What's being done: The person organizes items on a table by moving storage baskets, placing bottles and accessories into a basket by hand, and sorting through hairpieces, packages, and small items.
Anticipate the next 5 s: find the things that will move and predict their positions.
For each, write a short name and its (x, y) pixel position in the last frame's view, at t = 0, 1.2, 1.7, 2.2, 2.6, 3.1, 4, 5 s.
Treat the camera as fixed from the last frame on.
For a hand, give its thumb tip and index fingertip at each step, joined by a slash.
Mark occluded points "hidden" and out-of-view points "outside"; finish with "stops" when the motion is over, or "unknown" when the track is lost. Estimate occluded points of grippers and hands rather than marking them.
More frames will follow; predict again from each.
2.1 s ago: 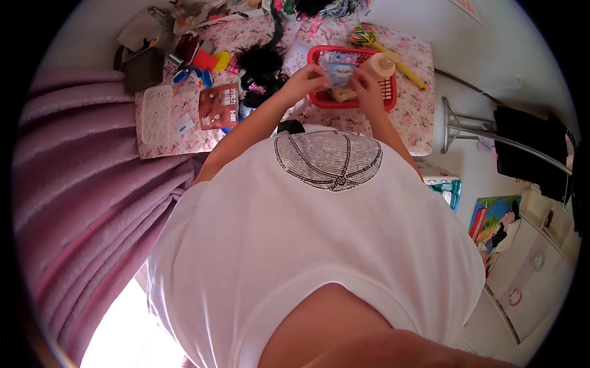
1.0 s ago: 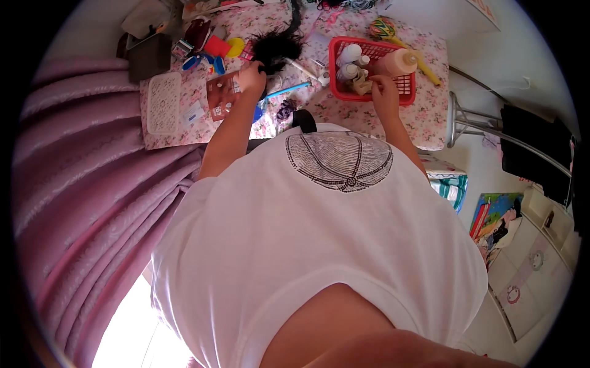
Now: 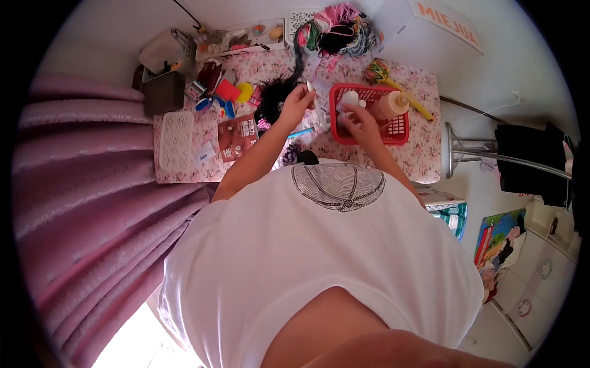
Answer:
blue round hand fan: hidden hidden hidden hidden (271, 132) (292, 104) (354, 127) (443, 109)
slim white tube: (311, 94) (348, 115) (352, 132) stops
left hand: (314, 93)/(313, 95) (326, 103)/(328, 101) (298, 109)/(300, 108) (297, 135)/(299, 129) (328, 105)/(334, 97) (342, 117)/(345, 108) (341, 127)/(345, 122) (337, 119)/(339, 114)
right hand: (345, 121)/(345, 110) (371, 124)/(367, 118) (371, 131)/(370, 126) (369, 127)/(368, 121) (361, 117)/(360, 107) (360, 123)/(357, 114) (393, 133)/(389, 124) (413, 116)/(414, 116)

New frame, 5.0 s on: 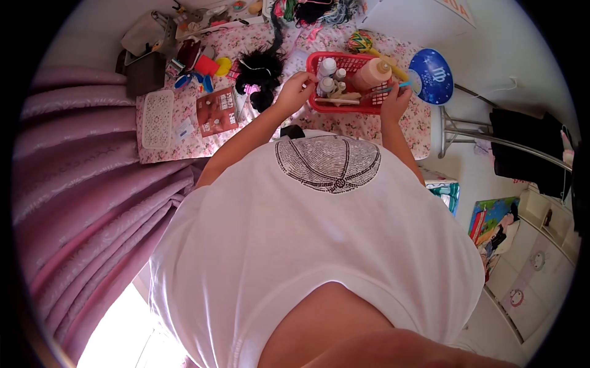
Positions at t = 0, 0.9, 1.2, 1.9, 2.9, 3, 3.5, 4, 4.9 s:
blue round hand fan: (430, 77) (402, 70) stops
black bun hairpiece: (258, 95) (258, 95) (258, 95) (255, 95) (281, 67) (289, 67) (320, 27) (313, 15) (319, 41)
spiky black hairpiece: (260, 67) (260, 67) (260, 67) (260, 67) (260, 67) (260, 67) (261, 64) (266, 64) (229, 88)
left hand: (313, 85)/(315, 81) (317, 90)/(320, 87) (312, 90)/(315, 87) (260, 103)/(255, 89) (270, 66)/(276, 59) (283, 74)/(285, 67) (269, 62)/(271, 59) (258, 61)/(257, 55) (253, 74)/(251, 66)
right hand: (396, 83)/(397, 83) (374, 91)/(377, 92) (371, 90)/(374, 90) (317, 90)/(318, 86) (292, 67)/(291, 61) (297, 60)/(295, 59) (319, 22)/(320, 23) (317, 7)/outside (319, 49)/(317, 46)

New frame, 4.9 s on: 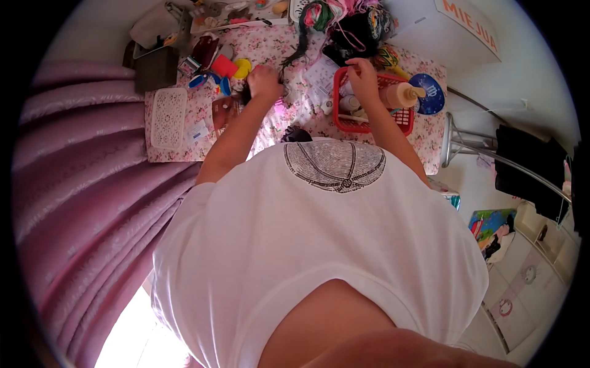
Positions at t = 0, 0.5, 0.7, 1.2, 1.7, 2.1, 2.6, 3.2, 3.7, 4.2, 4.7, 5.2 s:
spiky black hairpiece: (249, 94) (258, 95) (258, 95) (258, 95) (258, 95) (258, 95) (258, 95) (256, 100) (295, 90) (314, 99) stops
small white bottle: (326, 106) (326, 106) (326, 106) (326, 106) (324, 103) (326, 105) (337, 100) hidden hidden hidden hidden hidden
left hand: (277, 83)/(274, 74) (317, 101)/(318, 85) (317, 85)/(316, 77) (324, 81)/(323, 75) (325, 109)/(330, 98) (327, 111)/(330, 96) (337, 116)/(339, 98) (280, 101)/(276, 85) (283, 95)/(282, 83) (287, 99)/(287, 90) (265, 93)/(259, 84) (265, 97)/(264, 95)
right hand: (351, 68)/(349, 64) (362, 82)/(362, 77) (361, 85)/(360, 79) (373, 89)/(373, 85) (362, 116)/(360, 107) (368, 114)/(367, 107) (348, 112)/(348, 101) (369, 112)/(381, 104) (367, 111)/(373, 103) (368, 104)/(372, 98) (365, 103)/(368, 97) (364, 103)/(366, 97)

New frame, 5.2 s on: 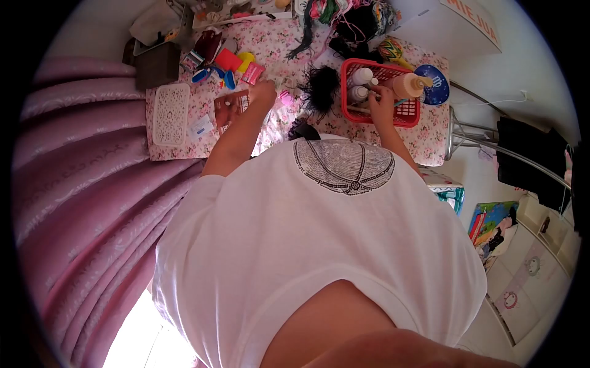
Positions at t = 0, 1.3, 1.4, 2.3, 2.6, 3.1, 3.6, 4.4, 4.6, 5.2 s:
white and green card package: (267, 96) (267, 96) (267, 96) (283, 95) (287, 80) (289, 77) (340, 79) (340, 82) (330, 77) (365, 74)
clear plastic bag: hidden hidden hidden hidden (296, 66) (284, 61) (367, 48) (360, 74) (363, 62) (380, 58)
left hand: (271, 89)/(269, 88) (353, 102)/(351, 96) (346, 98)/(346, 94) (290, 81)/(281, 80) (284, 62)/(281, 63) (286, 58)/(280, 58) (341, 64)/(342, 57) (340, 63)/(341, 60) (325, 55)/(330, 52) (354, 73)/(357, 68)
right hand: (372, 94)/(373, 88) (382, 104)/(384, 100) (384, 103)/(385, 99) (379, 92)/(378, 90) (379, 92)/(379, 90) (382, 92)/(383, 89) (360, 59)/(358, 60) (363, 68)/(358, 65) (375, 64)/(372, 59) (371, 68)/(369, 58)

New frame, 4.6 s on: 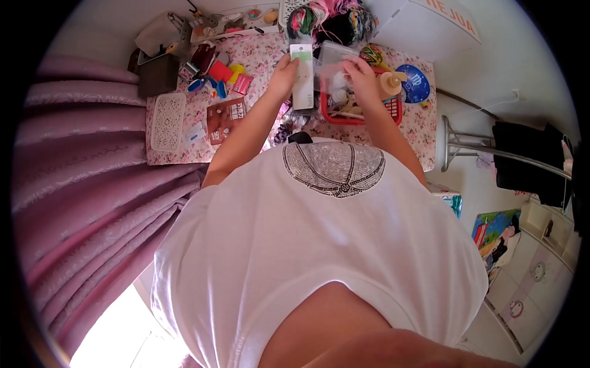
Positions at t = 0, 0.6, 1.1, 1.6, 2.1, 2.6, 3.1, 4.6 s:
white and green card package: (301, 76) (330, 69) (355, 107) (345, 109) stops
clear plastic bag: (335, 63) (350, 57) (361, 105) hidden hidden hidden hidden hidden
pink hair clip: (277, 102) (277, 102) (277, 102) (277, 102) (283, 102) (295, 96) (313, 87) (275, 92)
left hand: (299, 59)/(304, 56) (326, 72)/(329, 68) (327, 78)/(331, 76) (278, 74)/(281, 73) (286, 106)/(278, 93) (276, 83)/(262, 84) (312, 85)/(310, 93) (246, 82)/(236, 80)
right hand: (346, 63)/(343, 59) (342, 66)/(340, 58) (375, 104)/(371, 97) (363, 109)/(357, 102) (362, 104)/(357, 95) (351, 94)/(349, 84) (310, 95)/(311, 79) (278, 97)/(278, 90)

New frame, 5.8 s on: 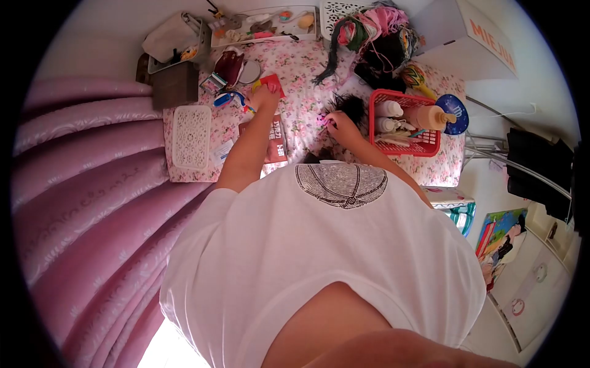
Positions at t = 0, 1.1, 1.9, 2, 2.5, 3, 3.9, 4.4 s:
pink hair clip: (324, 121) hidden (342, 130) stops
yellow plastic disc: (258, 85) (370, 127) (407, 149) stops
red plastic card: (271, 85) (367, 140) (397, 126) (400, 129) (418, 120) hidden hidden hidden
small pink packet: (276, 91) (358, 141) (389, 129) (393, 132) (390, 126) (392, 128) hidden hidden
left hand: (277, 91)/(267, 89) (359, 146)/(360, 138) (388, 131)/(389, 119) (392, 134)/(393, 123) (386, 126)/(388, 117) (388, 128)/(388, 120) (376, 130)/(376, 121) (375, 128)/(374, 119)
right hand: (328, 125)/(328, 119) (378, 128)/(372, 125) (407, 135)/(406, 129) (408, 130)/(405, 126) (423, 126)/(426, 122) (404, 119)/(407, 109) (432, 140)/(431, 135) (421, 140)/(421, 134)

